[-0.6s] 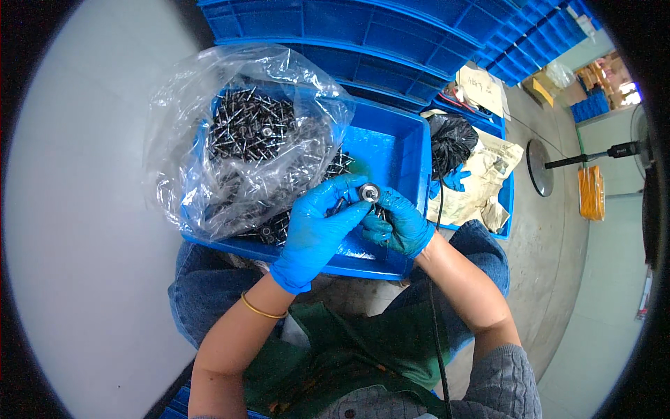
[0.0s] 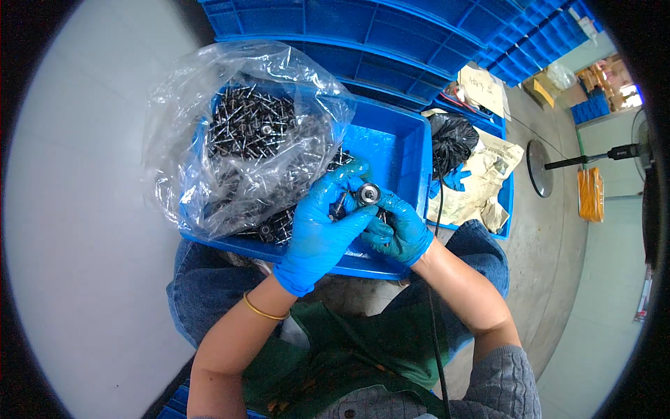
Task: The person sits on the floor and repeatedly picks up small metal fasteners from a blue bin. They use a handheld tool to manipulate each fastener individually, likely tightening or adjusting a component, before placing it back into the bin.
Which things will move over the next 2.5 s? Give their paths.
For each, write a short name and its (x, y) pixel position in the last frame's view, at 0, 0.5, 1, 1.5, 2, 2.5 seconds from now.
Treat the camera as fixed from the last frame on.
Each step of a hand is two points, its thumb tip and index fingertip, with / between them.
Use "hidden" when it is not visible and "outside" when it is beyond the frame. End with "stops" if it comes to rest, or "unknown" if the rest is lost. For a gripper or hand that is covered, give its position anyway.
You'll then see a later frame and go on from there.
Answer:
round silver metal ring tool: (368, 194) (370, 192) (372, 184) (373, 177) (375, 172) (365, 191)
handful of dark metal fasteners: (382, 217) (380, 214) (387, 208) (393, 203) (398, 199) (388, 216)
left hand: (371, 212)/(361, 166) (365, 204)/(359, 169) (340, 195)/(344, 183) (334, 191)/(339, 184) (340, 188)/(347, 176) (362, 201)/(356, 178)
right hand: (375, 189)/(355, 188) (377, 190)/(361, 191) (359, 185)/(349, 190) (342, 140)/(347, 141) (382, 169)/(379, 183) (381, 185)/(369, 190)

